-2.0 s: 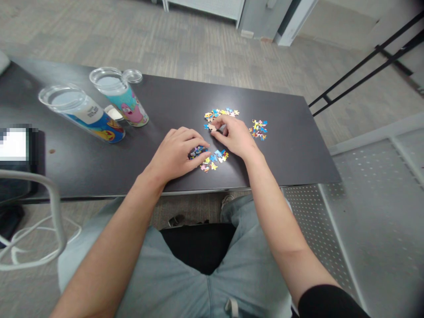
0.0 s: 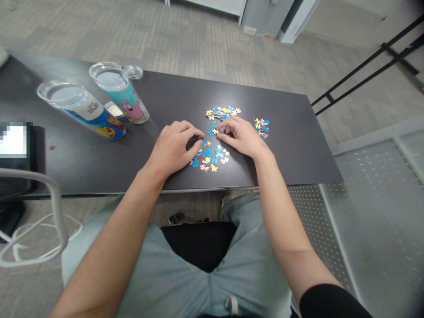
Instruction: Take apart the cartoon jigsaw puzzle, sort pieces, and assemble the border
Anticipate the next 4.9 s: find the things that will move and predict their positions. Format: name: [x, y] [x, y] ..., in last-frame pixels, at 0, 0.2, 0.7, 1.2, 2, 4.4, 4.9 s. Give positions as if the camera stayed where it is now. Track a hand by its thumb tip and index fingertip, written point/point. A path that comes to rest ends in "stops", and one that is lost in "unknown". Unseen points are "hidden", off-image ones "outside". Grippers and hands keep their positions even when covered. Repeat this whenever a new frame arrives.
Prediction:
bright blue puzzle piece: hidden [216, 129] [252, 115] hidden hidden [250, 117] [250, 117]
small blue puzzle piece: [214, 125] [214, 125] [214, 125] [214, 125] [214, 125] [218, 130] [218, 140]
left hand: [199, 142]/[203, 138] [200, 143]/[203, 139] [199, 142]/[201, 137] [207, 154]/[209, 138] [212, 161]/[214, 138] stops
right hand: [218, 136]/[213, 132] [218, 132]/[217, 134] [255, 113]/[256, 117] [246, 123]/[241, 119] [233, 128]/[229, 122] [218, 133]/[215, 129] [217, 137]/[217, 140]

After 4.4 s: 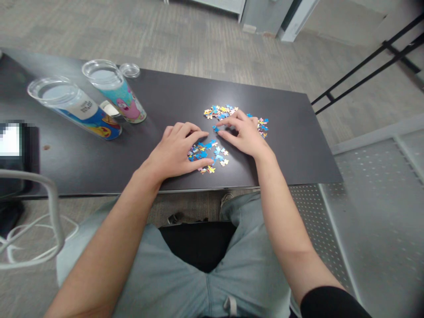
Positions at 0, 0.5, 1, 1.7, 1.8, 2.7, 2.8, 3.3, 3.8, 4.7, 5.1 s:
small blue puzzle piece: [216, 130] [217, 140] [216, 141] [216, 141] [216, 141] hidden hidden hidden hidden hidden hidden
pink puzzle piece: hidden hidden [223, 124] [219, 126] [218, 127] [210, 132] stops
left hand: [209, 161]/[210, 137] [209, 161]/[210, 137] [211, 161]/[211, 135] [210, 161]/[210, 135] [210, 161]/[210, 135] [209, 151]/[210, 139] [209, 149]/[208, 138] [210, 154]/[212, 137] stops
right hand: [217, 133]/[214, 128] [215, 137]/[215, 140] [224, 129]/[224, 127] [218, 134]/[216, 128] unknown

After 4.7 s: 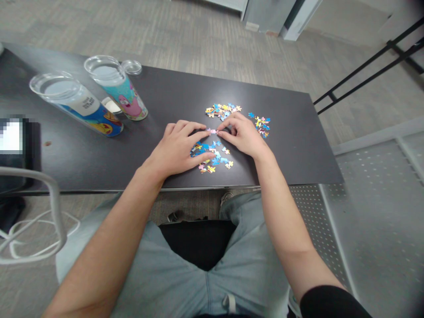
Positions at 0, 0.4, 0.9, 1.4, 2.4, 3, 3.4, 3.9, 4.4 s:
pink puzzle piece: [211, 132] [210, 130] [211, 132] [228, 132] hidden hidden hidden hidden hidden
blue patterned puzzle piece: hidden hidden hidden hidden hidden hidden [227, 115] [223, 118] [217, 123]
left hand: [212, 155]/[216, 136] [212, 154]/[214, 132] [211, 152]/[212, 131] [211, 151]/[212, 131] [212, 152]/[211, 134] [214, 158]/[210, 135] [214, 159]/[210, 136] [215, 160]/[211, 137] [214, 167]/[213, 142]
right hand: [217, 133]/[215, 133] [218, 133]/[219, 134] [216, 139]/[209, 135] [238, 132]/[234, 129] [233, 125]/[228, 119] [225, 124]/[229, 111] [229, 120]/[227, 115] [223, 117]/[227, 117] [217, 122]/[219, 119]

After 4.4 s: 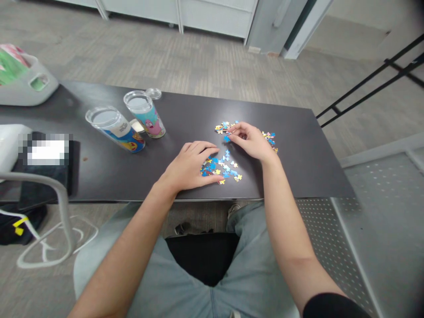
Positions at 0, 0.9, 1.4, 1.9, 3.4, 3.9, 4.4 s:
blue patterned puzzle piece: [227, 139] [271, 137] hidden hidden hidden hidden hidden
left hand: [224, 179]/[222, 155] [263, 186]/[243, 187] outside [292, 287]/[278, 273] unknown
right hand: [226, 137]/[228, 134] [272, 137]/[274, 134] [280, 133]/[282, 134] [244, 118]/[245, 119] [241, 129]/[245, 125] [240, 128]/[242, 127] [239, 131]/[240, 128]

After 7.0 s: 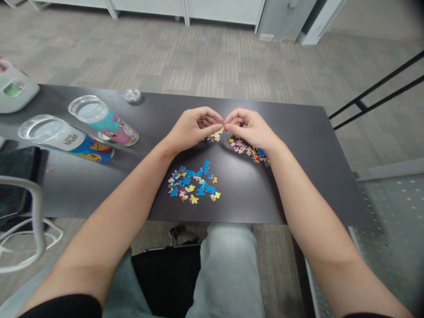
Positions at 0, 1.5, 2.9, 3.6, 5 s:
yellow puzzle piece: [223, 126] [237, 133] [237, 133] [237, 133] hidden
blue and white puzzle piece: hidden hidden [239, 125] [240, 125] [229, 132]
left hand: [227, 131]/[220, 126] [198, 117]/[190, 118] [199, 117]/[192, 120] unknown
right hand: [219, 127]/[227, 125] [236, 126]/[236, 126] [232, 140]/[236, 123] [237, 110]/[246, 118] [229, 135]/[231, 131]

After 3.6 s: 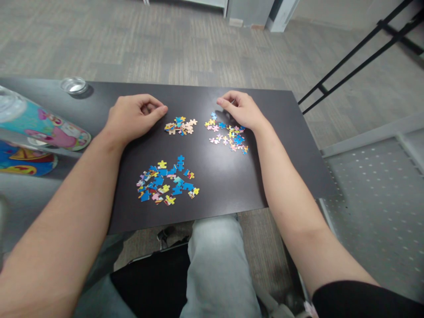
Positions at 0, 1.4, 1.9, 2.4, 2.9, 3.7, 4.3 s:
blue and white puzzle piece: [213, 116] [202, 124] [204, 124] hidden hidden hidden hidden
peach puzzle piece: [193, 123] [193, 123] [193, 130] [196, 133] [199, 132] hidden hidden
right hand: [207, 99]/[220, 108] [203, 127]/[204, 123] [206, 127]/[205, 122] [199, 138]/[200, 124] [198, 140]/[203, 125] [202, 125]/[206, 117] [208, 136]/[206, 120]

